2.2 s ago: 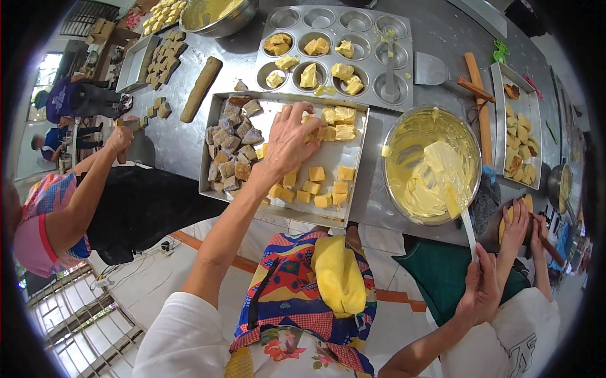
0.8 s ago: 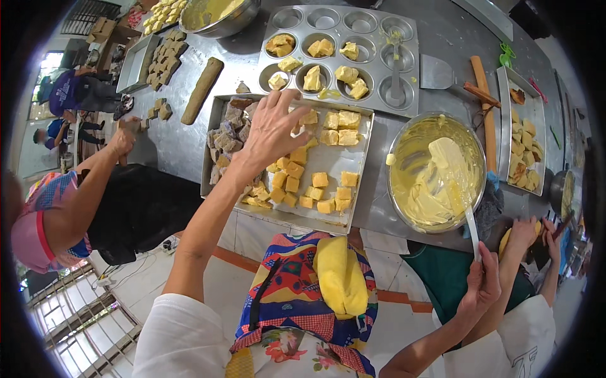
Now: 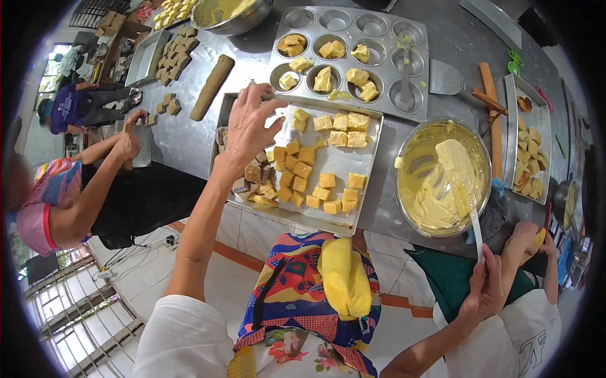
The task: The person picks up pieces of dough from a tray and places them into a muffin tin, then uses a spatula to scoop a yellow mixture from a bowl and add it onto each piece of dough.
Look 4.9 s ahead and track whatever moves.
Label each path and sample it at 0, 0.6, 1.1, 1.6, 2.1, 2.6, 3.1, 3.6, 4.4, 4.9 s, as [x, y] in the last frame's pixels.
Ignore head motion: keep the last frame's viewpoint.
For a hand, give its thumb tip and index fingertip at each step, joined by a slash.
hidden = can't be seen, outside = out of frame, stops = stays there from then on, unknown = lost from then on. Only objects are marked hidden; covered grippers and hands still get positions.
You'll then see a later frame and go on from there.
left hand: [281, 122]/[284, 104] [315, 130]/[321, 112] [304, 131]/[305, 117] [282, 130]/[291, 120] [299, 133]/[293, 112] [306, 128]/[302, 109] [301, 135]/[304, 113] [324, 193]/[325, 169] [323, 182]/[314, 158] [324, 187]/[311, 167]
right hand: [479, 264]/[484, 249] [480, 265]/[484, 248] [479, 264]/[483, 248] [481, 264]/[485, 246] [482, 262]/[486, 246] [481, 262]/[485, 246] [484, 263]/[487, 248] [484, 259]/[487, 241] [485, 256]/[479, 242] [486, 249]/[484, 238]

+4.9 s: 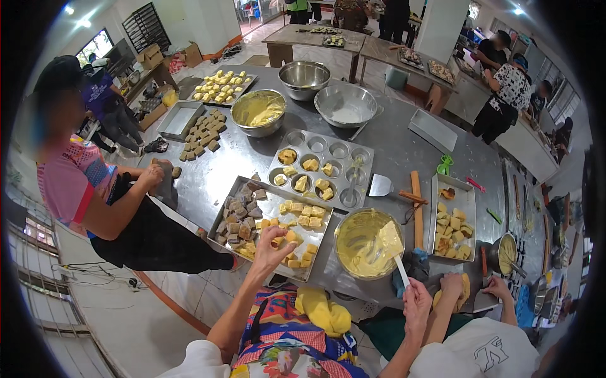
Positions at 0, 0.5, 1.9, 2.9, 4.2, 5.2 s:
white-handled spatula: [396, 252] [394, 246] [362, 253] [393, 266] [381, 225] [404, 259]
yellow dough cube: [279, 240] [281, 220] [300, 222] [363, 238] [361, 183] [377, 214]
left hand: [294, 243]/[288, 231] [282, 226]/[279, 216] [296, 231]/[294, 221] [354, 248]/[356, 233] [349, 185]/[359, 187] [370, 212]/[373, 212]
right hand: [409, 286]/[406, 281] [403, 282]/[400, 277] [385, 282]/[379, 278] [408, 312]/[409, 299] [391, 280]/[394, 265] [406, 308]/[412, 295]

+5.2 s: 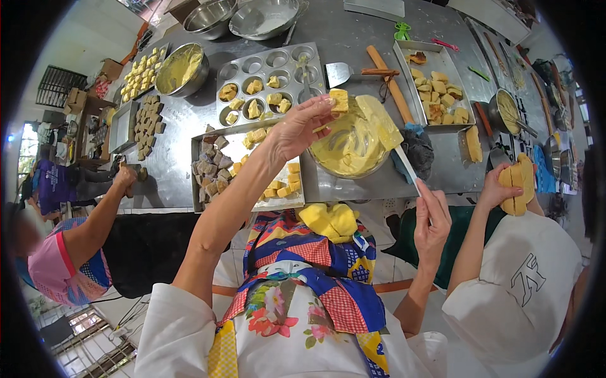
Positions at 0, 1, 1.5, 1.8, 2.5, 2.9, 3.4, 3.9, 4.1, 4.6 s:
white-handled spatula: [393, 140] [375, 142] [365, 127] [351, 124] [354, 122] [357, 128] [364, 146] [367, 142] [379, 148] [363, 145]
yellow dough cube: [338, 101] [333, 123] [323, 122] [326, 124] [319, 115] [318, 117] [314, 118] [323, 125] stops
left hand: [328, 102]/[332, 101] [319, 120]/[328, 118] [311, 122]/[316, 126] [315, 125]/[320, 128] [308, 110]/[315, 114] [304, 117]/[309, 121] [301, 121]/[305, 125] [310, 125]/[315, 126] [309, 128]/[313, 129] [314, 121]/[320, 129]
right hand: [419, 198]/[419, 180] [412, 196]/[410, 176] [403, 179]/[401, 161] [399, 173]/[396, 155] [400, 167]/[395, 150] [402, 172]/[397, 154] [408, 190]/[403, 172] [408, 186]/[405, 171] [418, 189]/[416, 175] [409, 178]/[397, 170]

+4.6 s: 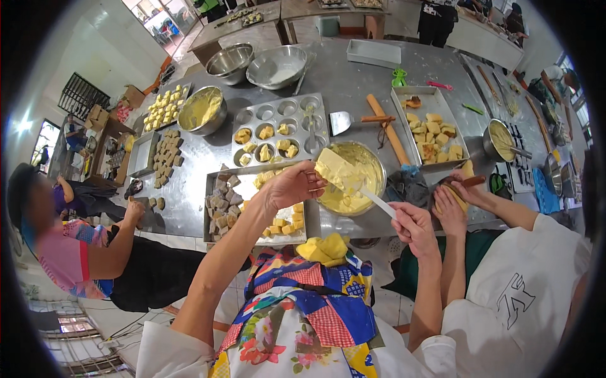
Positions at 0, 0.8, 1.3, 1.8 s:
white-handled spatula: [356, 184] [380, 173] [350, 177] [345, 184]
yellow dough cube: [321, 170] [325, 166] [338, 179] [331, 179]
left hand: [314, 164]/[318, 171] [310, 166]/[312, 174] [332, 179]/[335, 185] [329, 177]/[330, 183]
right hand: [399, 211]/[388, 206] [413, 202]/[407, 195] [385, 206]/[381, 196] [386, 213]/[379, 205]

